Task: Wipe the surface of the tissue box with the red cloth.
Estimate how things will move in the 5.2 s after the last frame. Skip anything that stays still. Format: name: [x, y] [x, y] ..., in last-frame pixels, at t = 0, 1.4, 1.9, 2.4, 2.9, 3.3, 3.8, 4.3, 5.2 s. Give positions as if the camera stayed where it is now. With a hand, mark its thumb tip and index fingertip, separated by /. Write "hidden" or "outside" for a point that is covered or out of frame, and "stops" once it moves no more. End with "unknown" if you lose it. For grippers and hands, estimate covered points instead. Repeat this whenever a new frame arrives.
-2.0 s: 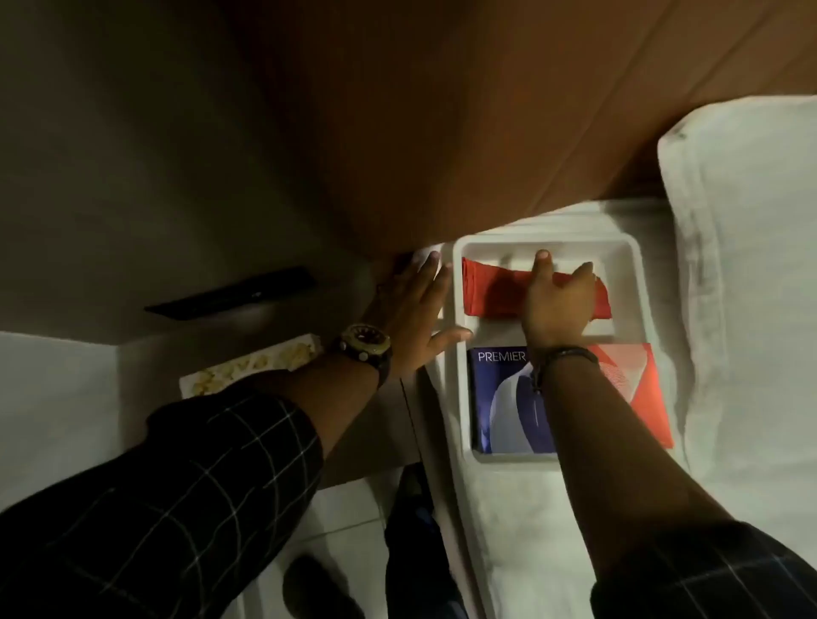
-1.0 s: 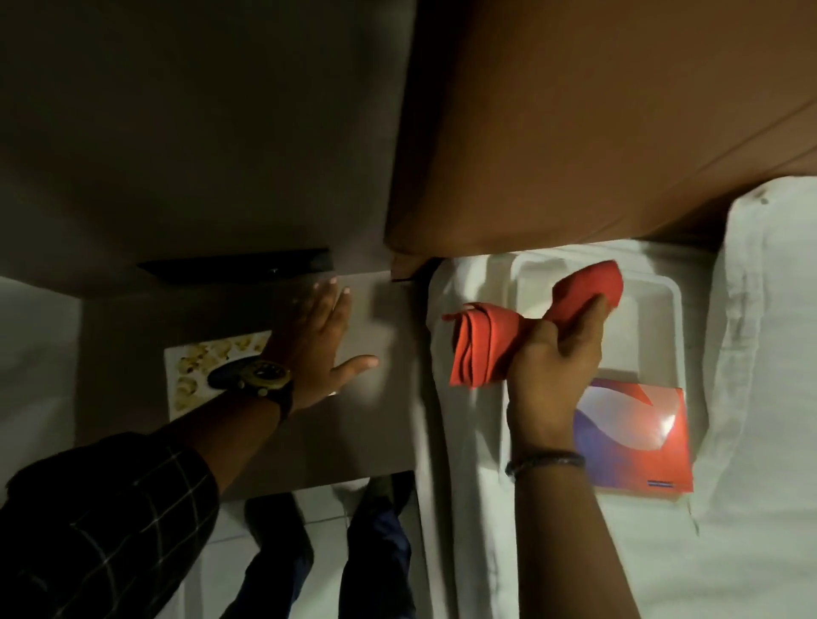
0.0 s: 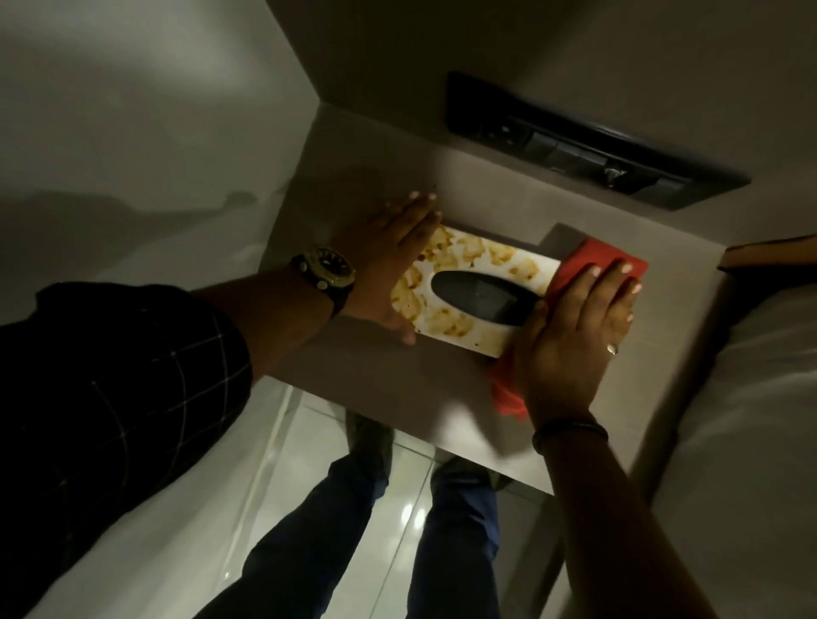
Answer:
red cloth: [562, 325] [567, 303] [572, 316] [550, 308] [569, 329] [466, 283] [571, 318] [474, 289] [522, 341]
right hand: [546, 304]/[597, 272] [572, 268]/[624, 240] [573, 285]/[625, 257] [532, 275]/[582, 248] [551, 313]/[593, 277] [437, 259]/[483, 216] [555, 296]/[613, 275] [453, 293]/[485, 249] [496, 341]/[531, 304]

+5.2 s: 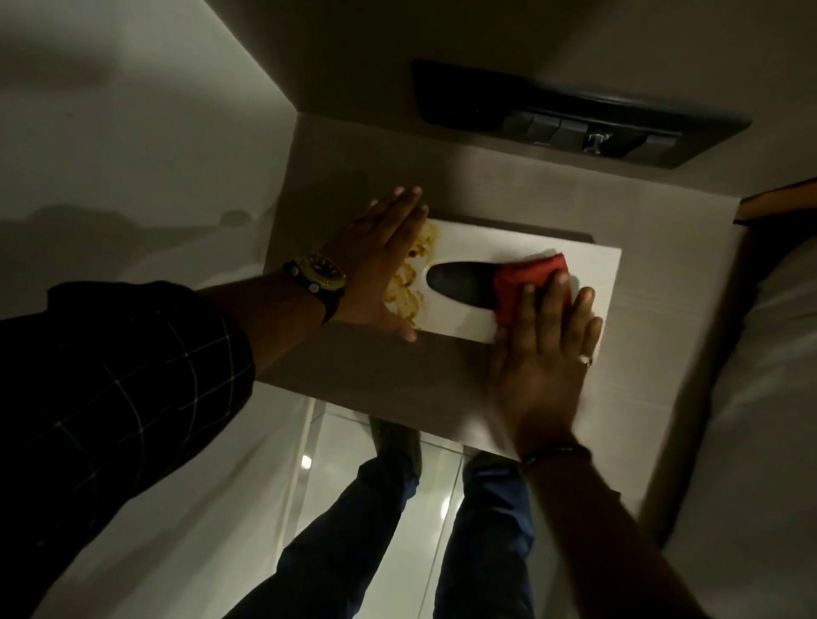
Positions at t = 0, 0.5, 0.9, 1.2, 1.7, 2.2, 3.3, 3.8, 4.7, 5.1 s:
red cloth: [530, 325] [554, 313] [457, 262] [550, 281] [458, 280] [461, 266] [376, 285] [419, 249] [408, 261] [416, 262]
left hand: [413, 336]/[421, 203] [414, 335]/[420, 202] [418, 324]/[421, 203] [411, 334]/[417, 200] [410, 317]/[413, 194] [507, 278]/[506, 222] [372, 246]/[377, 223] [474, 269]/[452, 201] [458, 274]/[459, 211] [495, 256]/[471, 203]
right hand: [503, 328]/[535, 286] [546, 311]/[594, 276] [437, 242]/[480, 193] [533, 262]/[575, 214] [446, 255]/[488, 209] [582, 231]/[638, 206] [570, 229]/[622, 208] [573, 231]/[624, 207] [587, 232]/[636, 207] [594, 234]/[642, 206]

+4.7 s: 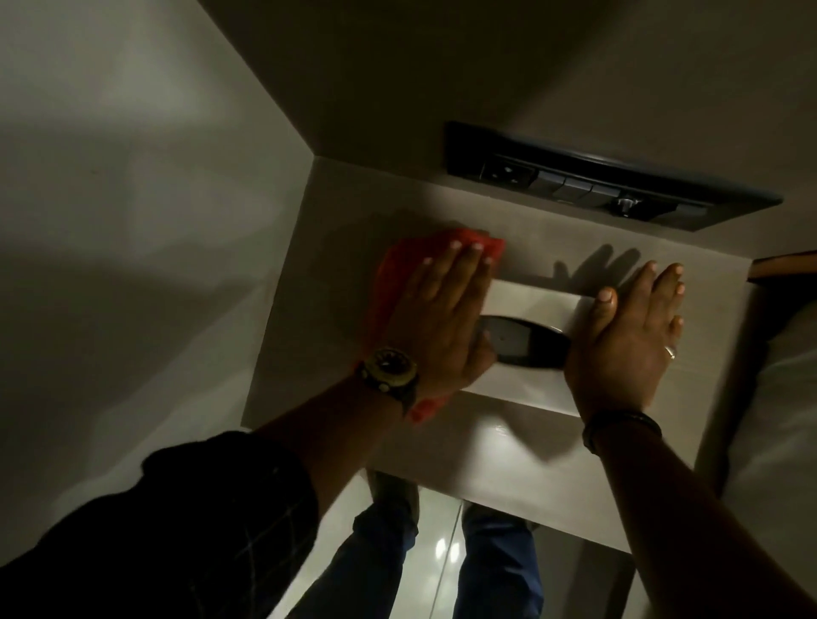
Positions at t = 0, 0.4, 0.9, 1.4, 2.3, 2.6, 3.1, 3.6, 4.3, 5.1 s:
red cloth: [428, 313] [435, 312] [424, 315] [430, 331] [416, 322] [450, 326] [492, 341] [501, 331] [598, 355] hidden
left hand: [481, 328]/[481, 263] [520, 312]/[492, 255] [468, 346]/[473, 279] [488, 346]/[465, 277] [450, 293]/[399, 258] [525, 317]/[489, 259] [561, 336]/[544, 273] [425, 306]/[421, 255] [424, 308]/[421, 259] [644, 389]/[632, 308]
right hand: [614, 292]/[659, 267] [621, 294]/[666, 267] [622, 291]/[672, 265] [619, 289]/[670, 267] [620, 291]/[669, 266] [627, 292]/[676, 272] [642, 291]/[684, 272] [459, 323]/[486, 271] [598, 341]/[631, 296] unknown

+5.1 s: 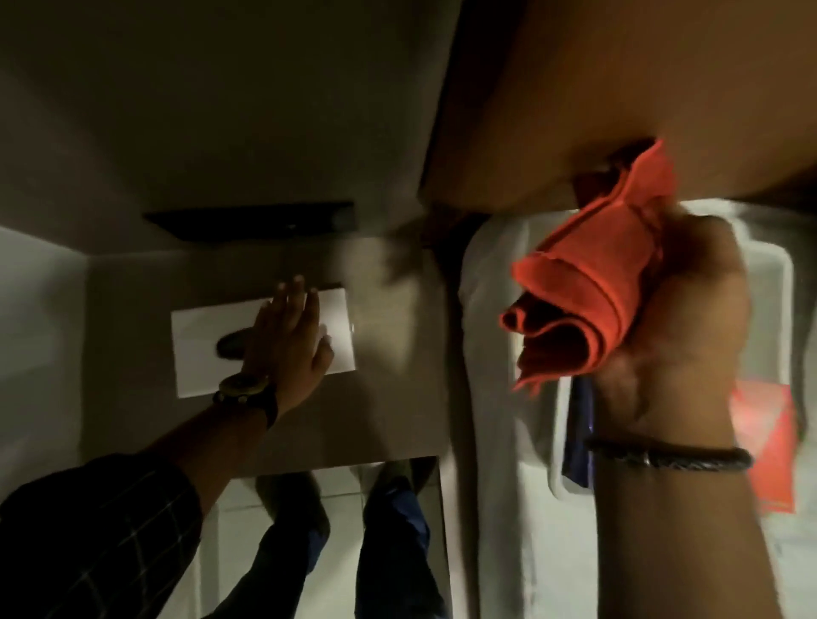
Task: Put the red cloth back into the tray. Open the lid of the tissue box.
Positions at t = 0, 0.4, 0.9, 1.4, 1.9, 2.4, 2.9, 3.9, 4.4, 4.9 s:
red cloth: [597, 271] [731, 287] [663, 314] [665, 299] [692, 309] stops
white tissue box lid with oval slot: [264, 342] [264, 342] [264, 342] [264, 342] [264, 342] [274, 337] [274, 341] [263, 333] [274, 423] [277, 409]
left hand: [327, 337]/[311, 290] [611, 322]/[618, 260] [584, 323]/[609, 260] [581, 323]/[612, 260] [425, 292]/[407, 234] [217, 345]/[208, 346] [225, 345]/[214, 347] [204, 333]/[188, 329] [225, 424]/[193, 416] [229, 411]/[205, 404]
right hand: [634, 219]/[591, 193] [762, 267]/[741, 246] [589, 307]/[661, 270] [611, 260]/[736, 272] [639, 191]/[650, 213] [313, 321]/[352, 337] [302, 327]/[347, 331] [306, 325]/[342, 332] [314, 414]/[353, 413] [314, 397]/[354, 393]

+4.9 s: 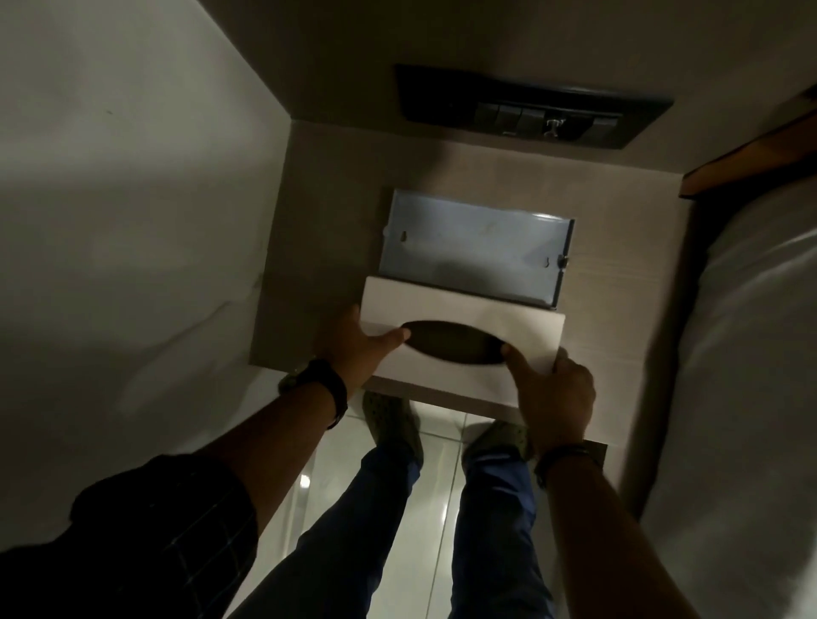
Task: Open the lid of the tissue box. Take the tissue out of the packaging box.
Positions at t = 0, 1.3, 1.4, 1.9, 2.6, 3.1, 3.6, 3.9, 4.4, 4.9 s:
left hand: [409, 329]/[381, 314] outside outside outside unknown
right hand: [508, 342]/[541, 350] outside outside outside unknown

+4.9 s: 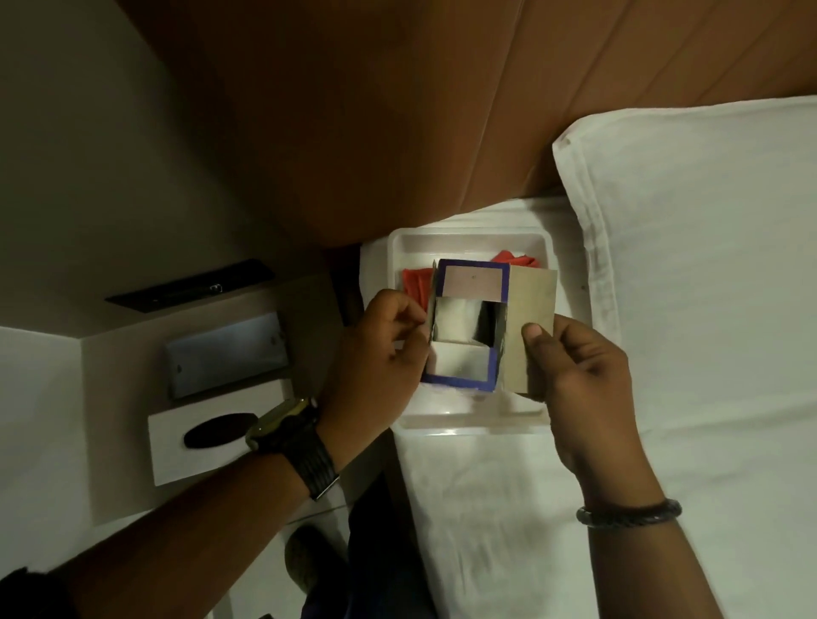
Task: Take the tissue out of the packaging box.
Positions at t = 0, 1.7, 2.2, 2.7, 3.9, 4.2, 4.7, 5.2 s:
blue and red Premier packaging box: [470, 327] [493, 333] [472, 336] [478, 330] [484, 343] [487, 343] [487, 343] [452, 347]
stack of white tissues: [457, 320] [479, 322] [539, 297] [666, 222] [596, 260] [586, 260] [576, 268] [623, 279]
left hand: [424, 324]/[421, 317] [493, 406]/[477, 267] [484, 400]/[448, 251] [472, 400]/[445, 256] [480, 390]/[481, 309] [457, 323]/[420, 267] [480, 427]/[488, 315] [404, 410]/[429, 301]
right hand: [533, 326]/[516, 326] [489, 333]/[511, 317] [617, 288]/[601, 284] [740, 307]/[737, 297] [643, 296]/[628, 277] [626, 295]/[618, 278] [611, 301]/[598, 280] [666, 306]/[653, 292]

